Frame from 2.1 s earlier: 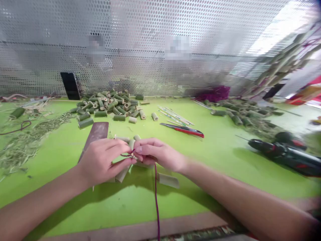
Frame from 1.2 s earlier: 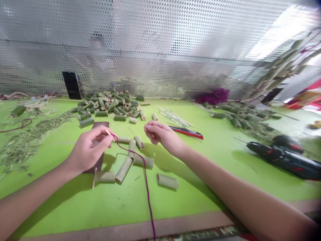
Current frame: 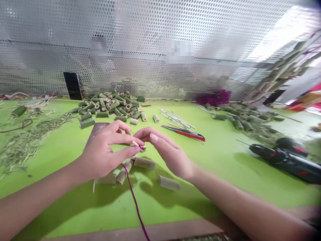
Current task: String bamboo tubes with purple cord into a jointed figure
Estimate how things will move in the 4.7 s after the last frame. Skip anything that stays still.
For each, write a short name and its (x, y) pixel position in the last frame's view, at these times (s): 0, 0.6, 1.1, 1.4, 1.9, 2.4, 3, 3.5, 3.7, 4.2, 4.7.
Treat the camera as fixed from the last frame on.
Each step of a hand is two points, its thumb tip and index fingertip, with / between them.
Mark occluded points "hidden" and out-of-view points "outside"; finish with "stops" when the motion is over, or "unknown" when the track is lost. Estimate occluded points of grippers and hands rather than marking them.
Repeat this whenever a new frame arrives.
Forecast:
purple cord with bamboo needle: (129, 179) (167, 167) (169, 163) (164, 165) (160, 167) (160, 168) (159, 164) (158, 164) (159, 165) (159, 160) (166, 152)
short slim bamboo tube: (141, 144) (141, 144) (145, 144) (146, 126) (145, 131) (141, 138) (158, 129) (156, 133) (157, 134) (158, 127) (156, 123)
left hand: (139, 146)/(143, 146) (151, 122)/(150, 123) (146, 148)/(147, 146) (152, 129)/(151, 125) (153, 134)/(149, 128) (149, 144)/(147, 138) (143, 133)/(143, 122) (147, 139)/(152, 133) (149, 140)/(152, 139) (139, 122)/(137, 122) (129, 106)/(125, 107)
right hand: (146, 134)/(137, 141) (175, 101)/(182, 114) (163, 112)/(169, 121) (163, 118)/(167, 127) (153, 126)/(154, 134) (146, 139)/(147, 140) (157, 134)/(153, 139) (156, 135)/(156, 141) (159, 137)/(158, 145) (160, 127)/(158, 134) (157, 124)/(158, 125)

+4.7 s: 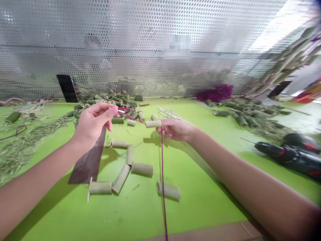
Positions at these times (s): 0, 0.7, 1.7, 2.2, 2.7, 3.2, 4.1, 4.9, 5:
purple cord with bamboo needle: (162, 157) (163, 155) (160, 158) (161, 161) (160, 160) (161, 162) (159, 158) (160, 164) (161, 166)
short slim bamboo tube: (153, 124) (156, 123) hidden hidden hidden hidden hidden (146, 126) (146, 126)
slim bamboo tube with small peg: (120, 145) (120, 145) (120, 145) hidden hidden hidden hidden (125, 138) (126, 137)
left hand: (121, 109)/(117, 110) (120, 116)/(118, 115) (132, 129)/(132, 131) (131, 169)/(134, 151) (130, 166)/(133, 146) (131, 167)/(133, 146) (127, 164)/(132, 147) (131, 157)/(125, 158) (131, 157)/(125, 158)
right hand: (155, 124)/(155, 125) (159, 129)/(155, 126) (131, 123)/(136, 133) (133, 137)/(139, 143) (133, 138)/(142, 144) (133, 142)/(138, 147) (134, 144)/(133, 145) (133, 154)/(131, 154) (136, 157)/(132, 159)

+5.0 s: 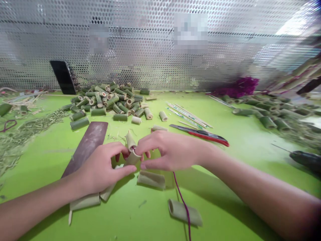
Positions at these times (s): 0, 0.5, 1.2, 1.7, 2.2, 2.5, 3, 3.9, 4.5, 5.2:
purple cord with bamboo needle: (176, 182) (178, 182) (172, 173) (171, 174) (177, 178) (178, 177) (182, 175) (175, 145) (172, 146) (156, 166)
thick drilled bamboo tube: (132, 158) (137, 161) (143, 143) (138, 142) (138, 140) (136, 140) (146, 145) (130, 162) (130, 160) (125, 150)
slim bamboo tube with small peg: (130, 140) (133, 145) (142, 133) hidden hidden hidden (113, 139) stops
left hand: (136, 164)/(128, 164) (136, 169)/(129, 167) (132, 163)/(129, 159) (129, 158)/(126, 164) (128, 174)/(122, 180) (135, 175)/(129, 179) (129, 178)/(125, 185) (132, 199)/(121, 209) (129, 175)/(135, 171) (124, 165)/(131, 158)
right hand: (142, 166)/(138, 168) (140, 173)/(138, 174) (149, 139)/(148, 145) (142, 136)/(144, 144) (141, 132)/(140, 132) (140, 131)/(145, 135) (143, 133)/(148, 138) (139, 196)/(135, 192) (139, 219)/(131, 224) unknown

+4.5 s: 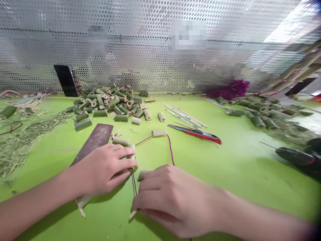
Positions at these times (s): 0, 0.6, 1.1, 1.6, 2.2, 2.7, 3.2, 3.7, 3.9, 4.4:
purple cord with bamboo needle: (170, 144) (156, 162) (143, 179) (186, 202) (134, 172) (130, 171) (134, 173) (137, 171) stops
thick drilled bamboo tube: (131, 157) (126, 149) stops
slant-cut bamboo tube: (143, 175) (143, 175) (143, 175) (147, 174) (149, 172) (153, 160) (153, 162) (141, 161) stops
left hand: (130, 171)/(137, 168) (126, 162)/(132, 156) (129, 162)/(135, 157) (146, 188)/(150, 183) (133, 167)/(132, 165) (132, 163)/(131, 165) (135, 171)/(132, 169) (137, 179)/(142, 158) (137, 173)/(141, 166) (123, 166)/(135, 162)

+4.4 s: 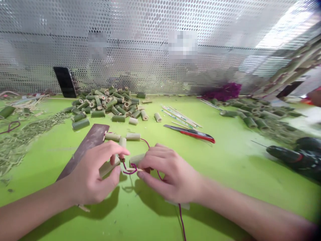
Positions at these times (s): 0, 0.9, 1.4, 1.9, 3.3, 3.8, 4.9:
purple cord with bamboo needle: (133, 169) (128, 166) (125, 160) (125, 160) (177, 201) (181, 217) (165, 179)
slant-cut bamboo tube: (138, 160) (145, 150) (147, 151) (146, 153) (143, 165) (137, 172) (127, 169)
left hand: (119, 163)/(131, 159) (125, 155)/(128, 152) (126, 154)/(127, 153) (127, 154)/(126, 155) (132, 163)/(128, 164) (140, 166)/(128, 169) (131, 166)/(126, 167)
right hand: (139, 171)/(137, 175) (147, 154)/(145, 148) (149, 154)/(147, 149) (149, 158)/(146, 151) (134, 177)/(136, 162) (134, 181)/(134, 167) (149, 154)/(155, 166)

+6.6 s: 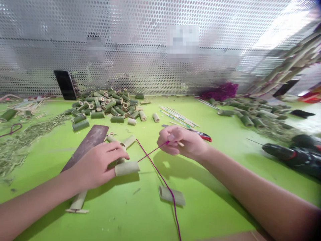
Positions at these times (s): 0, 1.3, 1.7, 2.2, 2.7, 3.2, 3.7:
purple cord with bamboo needle: (155, 167) (173, 208) (160, 179) (152, 171) (165, 188) (170, 197) (164, 185)
thick drilled bamboo tube: (122, 147) (122, 150) (122, 146) (117, 141) (118, 143) stops
slant-cut bamboo tube: (127, 169) (129, 176) (132, 168) (127, 162) (132, 164) stops
left hand: (126, 163)/(128, 161) (121, 178)/(125, 166) (127, 172)/(128, 165) (122, 165)/(124, 157) (136, 174)/(147, 154) (143, 182)/(141, 181) (138, 180)/(137, 182)
right hand: (165, 141)/(177, 146) (138, 176)/(141, 179) (149, 164)/(153, 170) (157, 162)/(167, 165) (142, 181)/(140, 176) (143, 195)/(148, 188) (155, 176)/(166, 176)

